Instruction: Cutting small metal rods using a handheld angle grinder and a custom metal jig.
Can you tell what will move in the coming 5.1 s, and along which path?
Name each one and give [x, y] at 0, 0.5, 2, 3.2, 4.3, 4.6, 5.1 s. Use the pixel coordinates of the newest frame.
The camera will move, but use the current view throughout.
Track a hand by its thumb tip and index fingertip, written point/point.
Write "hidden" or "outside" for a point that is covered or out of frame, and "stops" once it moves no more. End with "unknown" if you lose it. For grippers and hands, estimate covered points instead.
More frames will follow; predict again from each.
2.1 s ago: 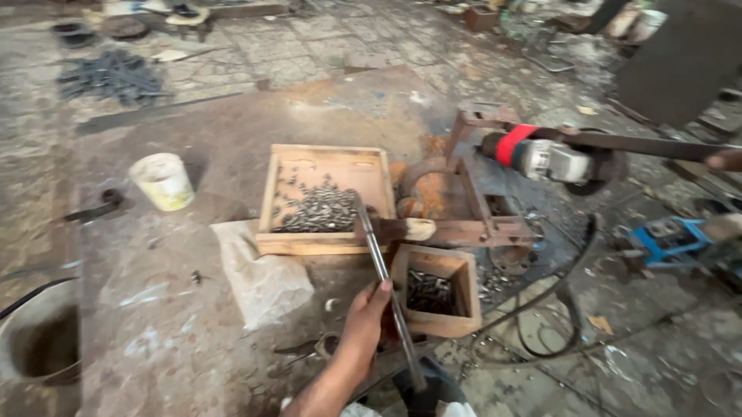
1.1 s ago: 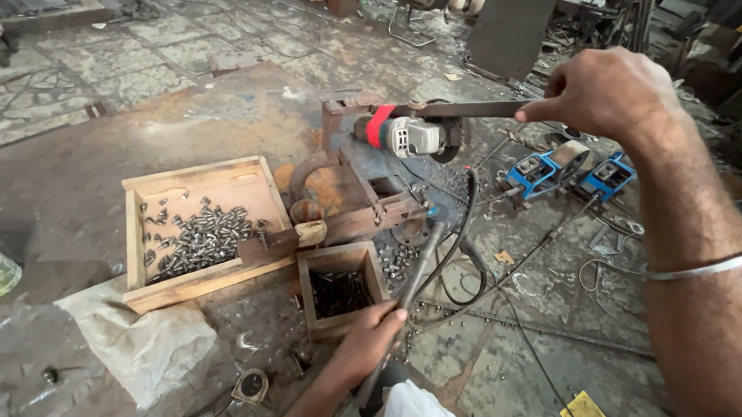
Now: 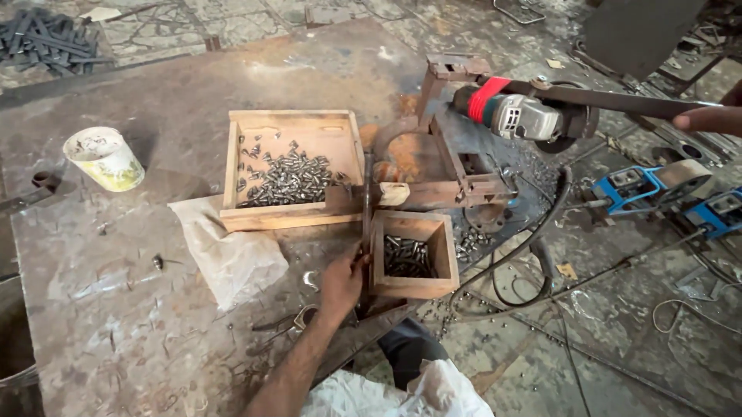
long steel rod holder: [366, 232] [380, 250] [380, 250] [380, 250] [412, 213] [438, 192] [444, 181]
angle grinder with red tape and lever handle: hidden hidden [518, 125] [517, 125] [522, 121] [530, 116] [533, 117]
left hand: [364, 257]/[362, 239] [387, 246]/[382, 235] [383, 199]/[393, 197] [379, 152]/[379, 151] [372, 227]/[368, 214] [406, 198]/[402, 185] [414, 187]/[412, 181]

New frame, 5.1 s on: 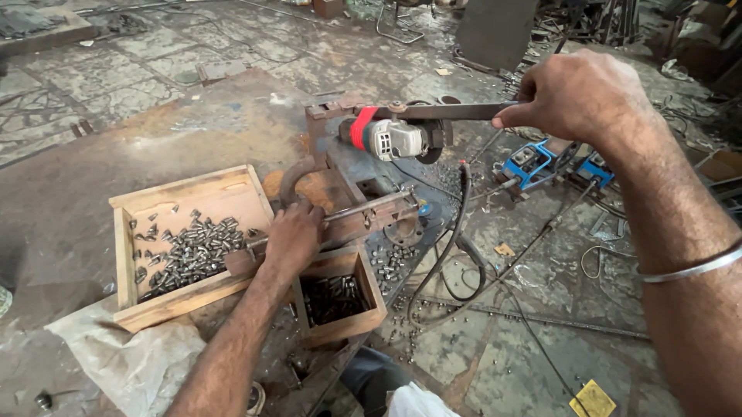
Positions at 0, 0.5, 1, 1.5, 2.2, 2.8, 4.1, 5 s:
angle grinder with red tape and lever handle: [393, 139] [388, 141] [385, 151] [384, 154] [386, 154] [381, 162] [383, 165] [375, 167]
left hand: [321, 226]/[317, 220] [326, 226]/[319, 220] [332, 225]/[320, 219] [331, 226]/[321, 222] [328, 227]/[316, 224] [343, 222]/[333, 214] [397, 232]/[384, 227] [334, 222]/[325, 220]
right hand: [496, 129]/[533, 109] [491, 139]/[527, 123] [487, 172]/[516, 157] [491, 180]/[521, 162] [483, 185]/[514, 170] [469, 210]/[497, 199] [471, 217]/[497, 205] [456, 231]/[483, 226]

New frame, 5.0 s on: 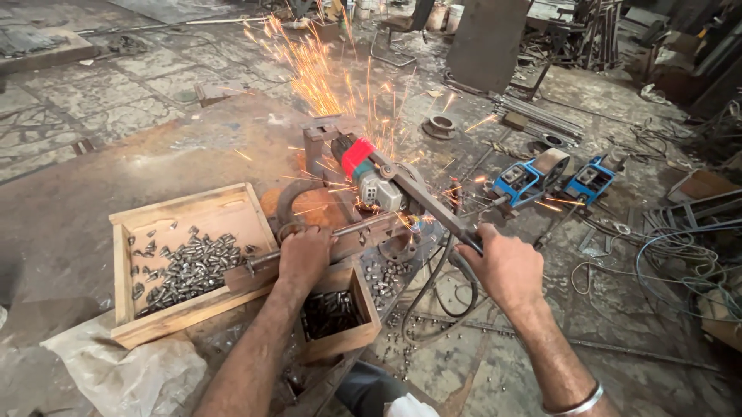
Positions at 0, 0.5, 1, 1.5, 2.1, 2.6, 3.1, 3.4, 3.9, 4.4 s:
angle grinder with red tape and lever handle: [377, 186] [375, 186] [374, 187] [374, 187] [374, 185] [375, 184] [376, 184] [378, 185] [386, 177] [388, 155]
right hand: [456, 249]/[482, 243] [457, 249]/[480, 242] [456, 250]/[480, 245] [456, 252]/[481, 249] [454, 252]/[479, 249] [454, 252]/[483, 253] [455, 251]/[485, 254] [458, 252]/[485, 249] [485, 217]/[502, 198] [492, 146]/[529, 116]

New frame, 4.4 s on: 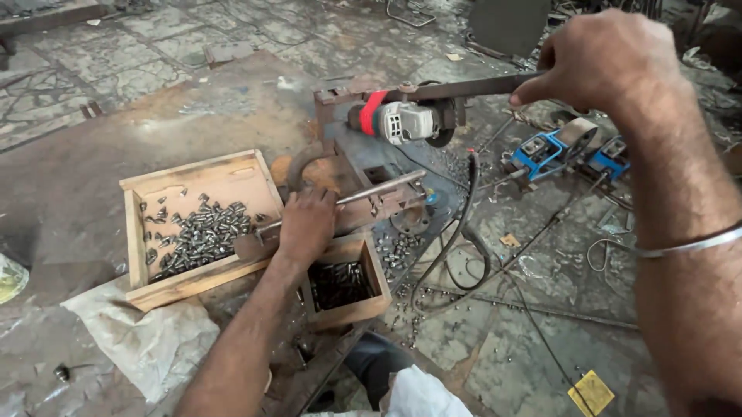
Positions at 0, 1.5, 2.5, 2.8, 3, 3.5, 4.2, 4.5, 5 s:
long steel rod holder: [343, 202] [324, 322] [409, 259] [345, 307] [259, 292] [281, 282] [285, 276] stops
angle grinder with red tape and lever handle: [402, 120] [406, 131] [406, 130] [403, 132] [398, 138] [404, 138] [400, 142] stops
left hand: [341, 213]/[330, 206] [317, 307]/[335, 315] [411, 257]/[413, 266] [347, 311]/[349, 295] [273, 312]/[270, 296] [291, 295]/[281, 283] [325, 280]/[325, 272] [342, 272]/[342, 272] [338, 276]/[335, 278]
right hand: [514, 112]/[557, 80] [525, 142]/[561, 120] [510, 148]/[543, 129] [509, 152]/[544, 132] [508, 155]/[541, 127] [520, 152]/[555, 133] [514, 164]/[548, 137] [505, 168]/[540, 149] [501, 168]/[539, 153]

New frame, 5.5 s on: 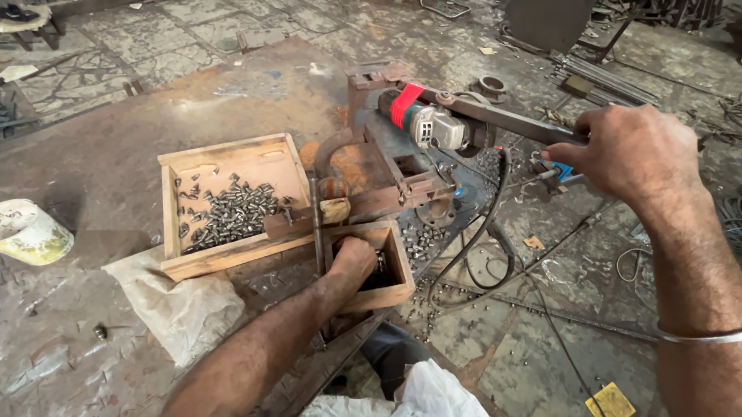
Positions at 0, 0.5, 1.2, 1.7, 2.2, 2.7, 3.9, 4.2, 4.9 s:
long steel rod holder: [319, 253] [319, 253] [319, 253] [319, 253] [319, 253] [310, 249] [366, 191] stops
angle grinder with red tape and lever handle: [435, 126] [435, 127] [431, 133] [431, 132] [432, 133] [428, 132] [433, 130] [431, 131] [419, 147]
left hand: [357, 265]/[355, 264] [366, 243]/[370, 238] [310, 164]/[311, 159] [310, 167]/[310, 161] [290, 204]/[285, 184] [314, 293]/[308, 278] [346, 202]/[339, 195] stops
right hand: [548, 160]/[592, 151] [548, 162]/[589, 149] [547, 176]/[582, 159] [549, 176]/[587, 156] [552, 175]/[585, 160] [539, 165]/[582, 162] [537, 171]/[571, 158] [535, 178]/[568, 166] [499, 215]/[528, 209]

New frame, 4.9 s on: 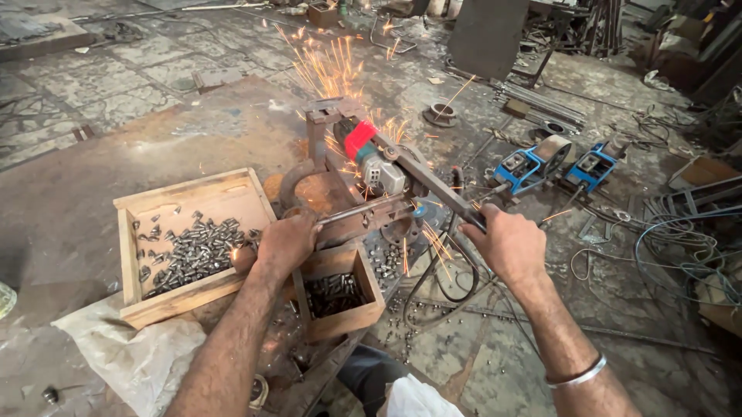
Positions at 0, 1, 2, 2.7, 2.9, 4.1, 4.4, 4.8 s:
right hand: [460, 229]/[485, 221] [462, 231]/[489, 232] [463, 235]/[490, 236] [463, 236]/[490, 238] [464, 235]/[489, 236] [461, 243]/[484, 241] [481, 213]/[501, 201] [486, 194]/[512, 178]

